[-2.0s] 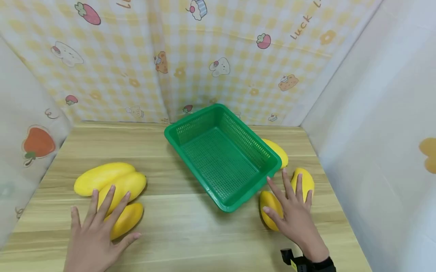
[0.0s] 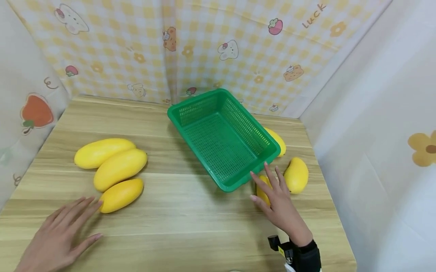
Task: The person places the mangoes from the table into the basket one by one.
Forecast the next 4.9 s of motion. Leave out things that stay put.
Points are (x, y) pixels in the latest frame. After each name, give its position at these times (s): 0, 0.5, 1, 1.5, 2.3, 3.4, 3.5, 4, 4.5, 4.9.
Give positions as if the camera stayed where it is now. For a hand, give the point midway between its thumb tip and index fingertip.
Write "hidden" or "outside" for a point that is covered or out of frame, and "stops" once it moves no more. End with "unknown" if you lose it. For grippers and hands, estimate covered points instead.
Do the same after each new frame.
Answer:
green plastic basket: (223, 140) (223, 140) (222, 140) (218, 146) (208, 156) (199, 169) (199, 169) (198, 170) stops
small orange-yellow mango: (121, 196) (121, 196) (121, 196) (122, 190) (123, 188) (106, 170) (112, 167) (139, 154) (162, 144) (166, 143)
left hand: (99, 220) (107, 210) (115, 195) (120, 191) (118, 189) (101, 172) (107, 168) (135, 156) (158, 145) (163, 144)
right hand: (250, 187) (229, 189) (223, 192) (231, 198) (241, 201) (243, 195) (244, 195) (244, 196) (245, 192) (253, 175)

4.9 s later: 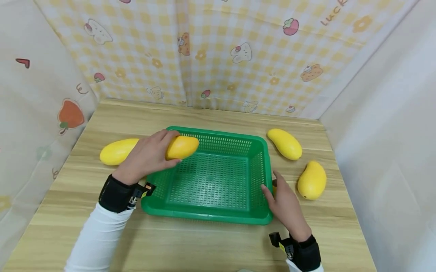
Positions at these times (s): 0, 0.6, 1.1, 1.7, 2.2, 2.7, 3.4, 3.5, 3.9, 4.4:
small orange-yellow mango: (179, 148) (191, 150) (195, 157) stops
left hand: (176, 149) (189, 151) (194, 158) (199, 157) (202, 158) (204, 159) (201, 156) (196, 153) (161, 158) (155, 176)
right hand: (266, 180) (263, 188) stops

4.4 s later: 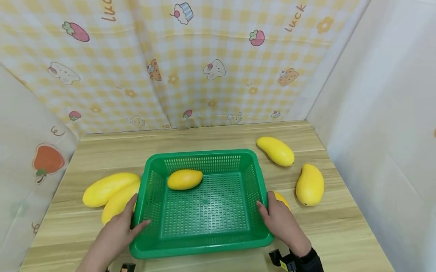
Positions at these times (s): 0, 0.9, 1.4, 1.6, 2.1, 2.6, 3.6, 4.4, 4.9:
small orange-yellow mango: (281, 200) (281, 200) (281, 200) (281, 200) (281, 200) (281, 200) (281, 200) (277, 209) (277, 210)
left hand: (139, 209) (140, 198) (140, 189) stops
right hand: (257, 203) (257, 200) (256, 201) (257, 202) (257, 200) (264, 206) (275, 204) (273, 206) (274, 210)

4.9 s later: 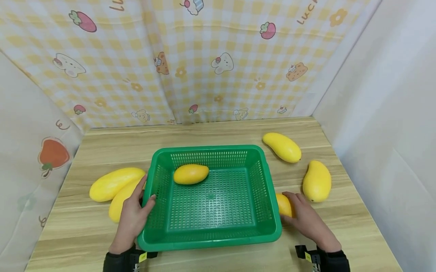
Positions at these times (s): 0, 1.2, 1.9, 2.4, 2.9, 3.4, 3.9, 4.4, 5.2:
small orange-yellow mango: (286, 206) (297, 187) (280, 172) (257, 164) (239, 165) (230, 170) (227, 173) stops
right hand: (281, 206) (296, 187) (280, 171) (256, 162) (237, 164) (227, 170) (223, 174) stops

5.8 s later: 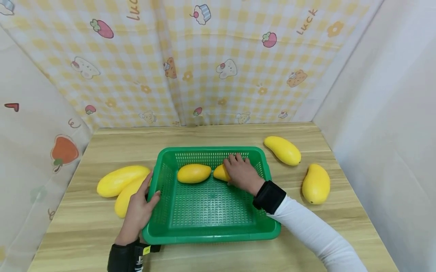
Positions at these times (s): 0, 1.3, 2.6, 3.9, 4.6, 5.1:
right hand: (224, 175) (267, 149) (276, 169) (284, 153) stops

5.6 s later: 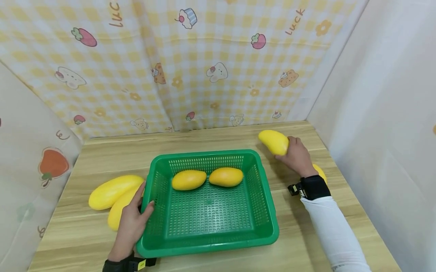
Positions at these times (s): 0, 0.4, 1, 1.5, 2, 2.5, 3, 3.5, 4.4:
large curved yellow mango: (276, 143) (272, 137) (257, 145) (243, 157) (228, 176) (223, 188) (226, 193) (226, 198) (226, 200)
right hand: (281, 148) (277, 143) (262, 150) (249, 162) (233, 179) (229, 189) (229, 195) (230, 201) (232, 203)

